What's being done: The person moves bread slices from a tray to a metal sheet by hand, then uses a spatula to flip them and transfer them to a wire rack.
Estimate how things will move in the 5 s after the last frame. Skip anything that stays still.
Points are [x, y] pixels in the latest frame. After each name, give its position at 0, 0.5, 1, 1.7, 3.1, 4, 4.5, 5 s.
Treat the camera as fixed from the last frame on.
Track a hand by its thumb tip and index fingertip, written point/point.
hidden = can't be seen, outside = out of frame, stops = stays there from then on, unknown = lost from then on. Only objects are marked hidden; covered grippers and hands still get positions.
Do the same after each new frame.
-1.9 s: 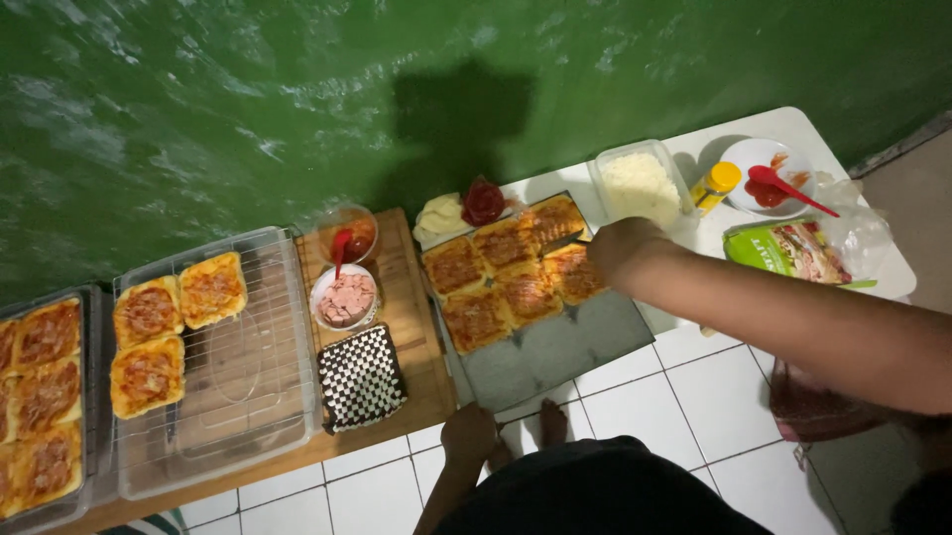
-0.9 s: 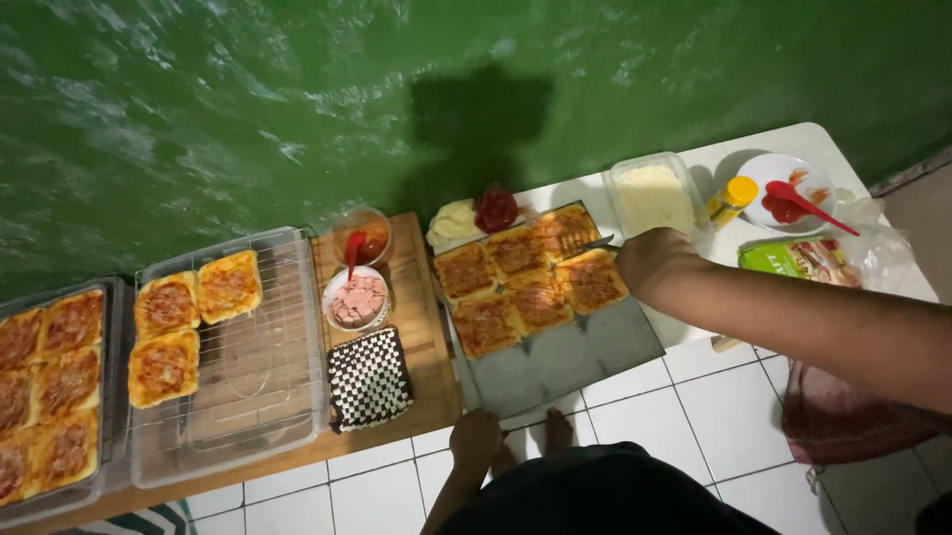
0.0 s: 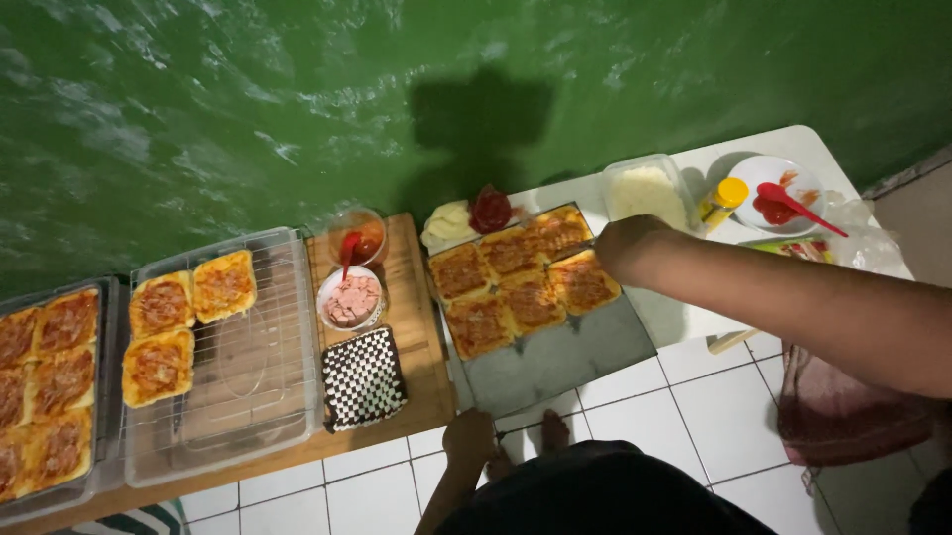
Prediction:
black slotted spatula: [585, 244] [583, 248] [594, 245] [691, 343] [636, 359] [633, 344] [419, 337] [255, 367]
square pizza bread slice: [583, 282] [583, 282] [583, 282] [583, 282] [586, 282] [586, 272] [337, 303] [203, 365]
right hand: [623, 263]/[625, 262] [631, 275]/[629, 266] [647, 262]/[647, 258] [749, 356]/[731, 360] [651, 393]/[645, 371] [663, 396]/[654, 368] [473, 355]/[451, 336] [287, 366]/[278, 363]

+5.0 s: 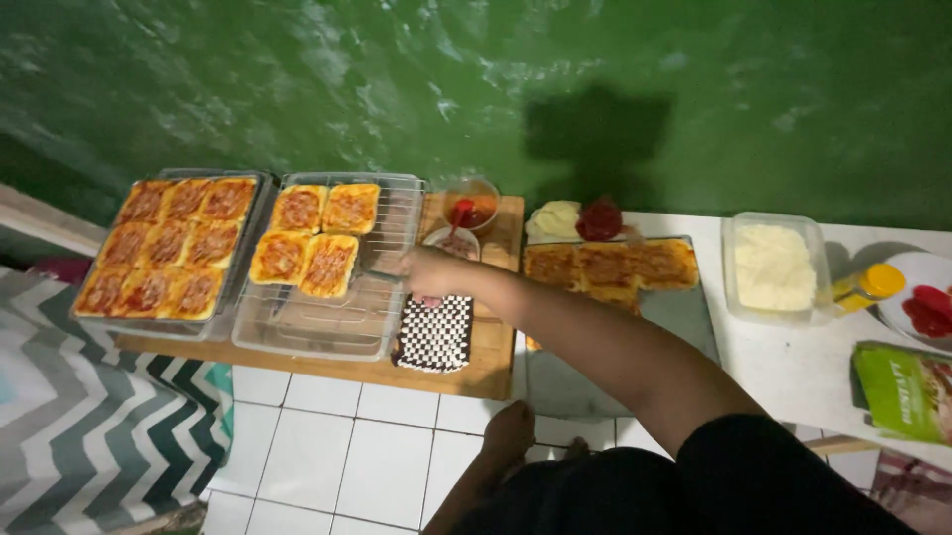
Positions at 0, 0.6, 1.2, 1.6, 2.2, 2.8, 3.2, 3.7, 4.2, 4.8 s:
black slotted spatula: [381, 276] [332, 247] [297, 218] [236, 212] [403, 174] [767, 348] [748, 372] [731, 363] [701, 364] [687, 343]
square pizza bread slice: [329, 265] [320, 263] [311, 268] [317, 271] [348, 268] stops
left hand: [530, 424]/[525, 421] [528, 408]/[523, 414] [528, 408]/[523, 413] [528, 410]/[521, 414] [528, 420]/[522, 415] [536, 405]/[533, 419] [538, 407]/[533, 421] [539, 409]/[532, 424] stops
right hand: [406, 285]/[398, 281] [325, 238]/[327, 231] [277, 226]/[301, 215] [240, 231]/[259, 218] [412, 150]/[416, 153] [889, 376]/[866, 375] [807, 416]/[805, 412] [770, 412]/[773, 410] [773, 420]/[743, 406] [686, 419]/[694, 377]

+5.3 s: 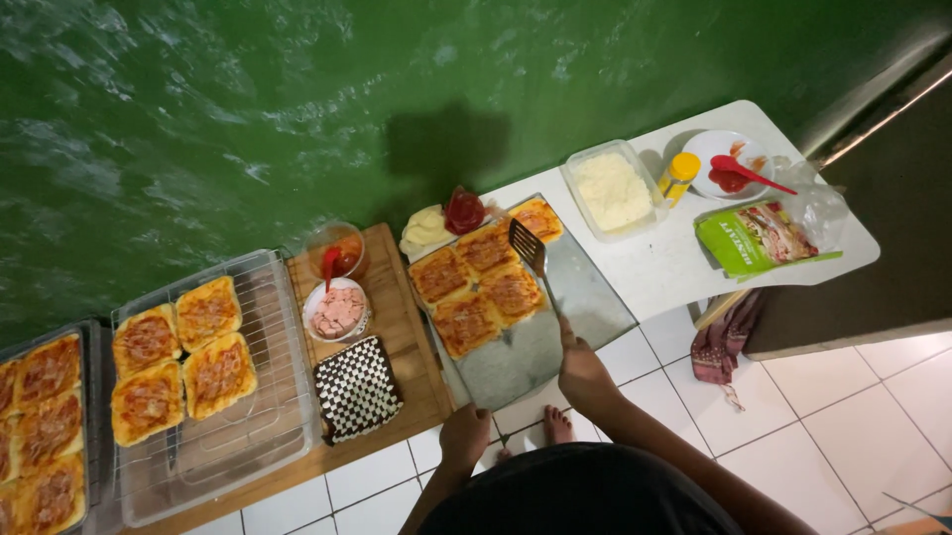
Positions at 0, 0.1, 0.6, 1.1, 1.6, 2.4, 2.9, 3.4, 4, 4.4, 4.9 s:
black slotted spatula: [550, 291] [550, 291] [550, 291] [545, 293] [543, 295] [534, 278] [528, 275] [528, 277] [523, 273] [524, 275] [545, 292]
right hand: [573, 362]/[565, 315] [573, 361]/[565, 315] [571, 367]/[566, 316] [570, 382]/[568, 359] [571, 390]/[568, 362] [553, 361]/[554, 307] [545, 359]/[547, 305] [540, 358]/[541, 308] [537, 349]/[537, 303] [543, 351]/[538, 301] [583, 367]/[573, 329]

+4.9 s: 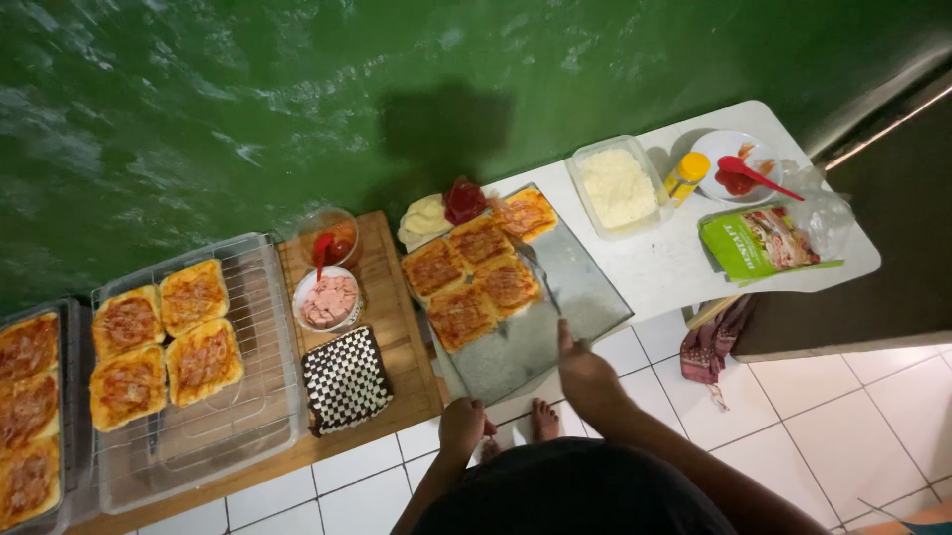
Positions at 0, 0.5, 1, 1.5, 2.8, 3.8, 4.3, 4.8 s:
black slotted spatula: [546, 288] [603, 295] [602, 298] [592, 296] [588, 282] [586, 276] [577, 278] [576, 284]
square pizza bread slice: [527, 214] [527, 214] [527, 214] [527, 214] [527, 214] [527, 214] [553, 228] [554, 233]
gray metal baking sheet: [515, 294] [514, 299] [520, 306] stops
left hand: [479, 401]/[485, 420] [483, 407]/[484, 428] [479, 415]/[473, 434] [479, 420]/[471, 436] [473, 425]/[444, 384] stops
right hand: [581, 365]/[573, 327] [641, 315]/[621, 302] [644, 326]/[626, 311] [621, 321]/[606, 301] [621, 298]/[602, 287] [609, 298]/[594, 282] [603, 304]/[591, 285] [592, 313]/[585, 291]

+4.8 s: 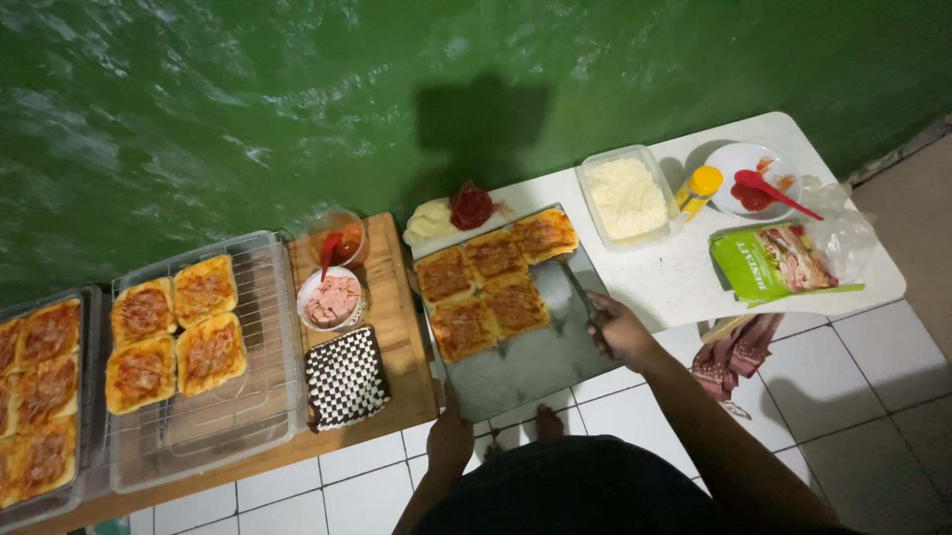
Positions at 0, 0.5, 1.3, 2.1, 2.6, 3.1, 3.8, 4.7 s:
black slotted spatula: [579, 287] [577, 283] [568, 287] [628, 321] [567, 287] [554, 292] [539, 275] [539, 282]
left hand: [467, 421]/[444, 380] [468, 422]/[443, 382] [467, 418]/[444, 381] [464, 429]/[441, 386] [496, 432]/[454, 382] [491, 428]/[455, 381] [487, 426]/[462, 393] [491, 427]/[454, 383]
right hand: [593, 317]/[588, 295] [604, 316]/[594, 297] [585, 317]/[578, 298] [667, 354]/[653, 335] [596, 350]/[580, 312] [570, 359]/[567, 317] [548, 361]/[556, 307] [553, 350]/[558, 319]

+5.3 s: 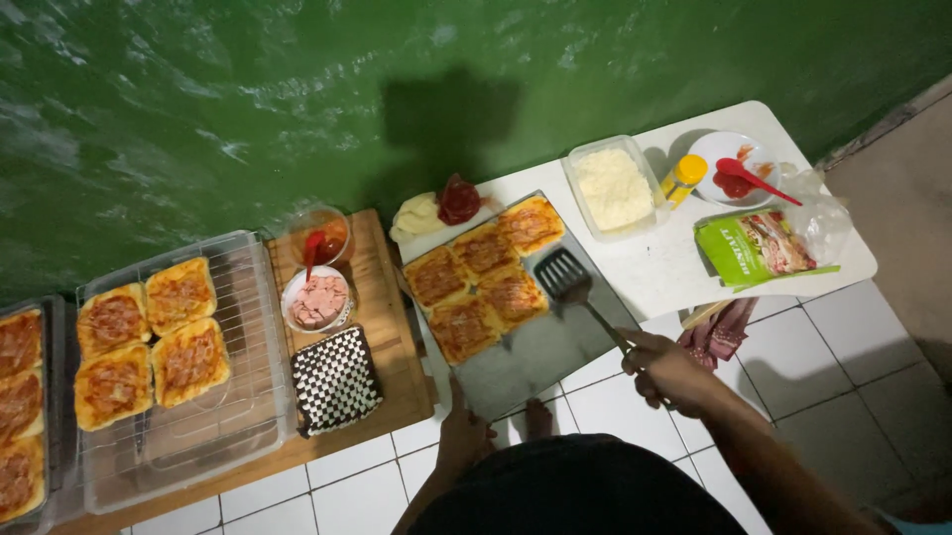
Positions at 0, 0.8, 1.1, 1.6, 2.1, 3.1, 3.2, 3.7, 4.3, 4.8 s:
black slotted spatula: [598, 317] [580, 279] [564, 271] [565, 278] [566, 273] [437, 301] [393, 311] [279, 272] [235, 254] [217, 231]
square pizza bread slice: [531, 224] [531, 224] [533, 218] [532, 216] [532, 214] [332, 278] [277, 300] [195, 286] [182, 293] [172, 288]
right hand: [630, 361]/[621, 329] [613, 305]/[595, 283] [592, 304]/[579, 279] [593, 313]/[580, 287] [601, 309]/[587, 287] [494, 308]/[464, 294] [443, 314]/[418, 307] [315, 272]/[304, 283] [227, 234]/[240, 238] [172, 146]/[205, 186]

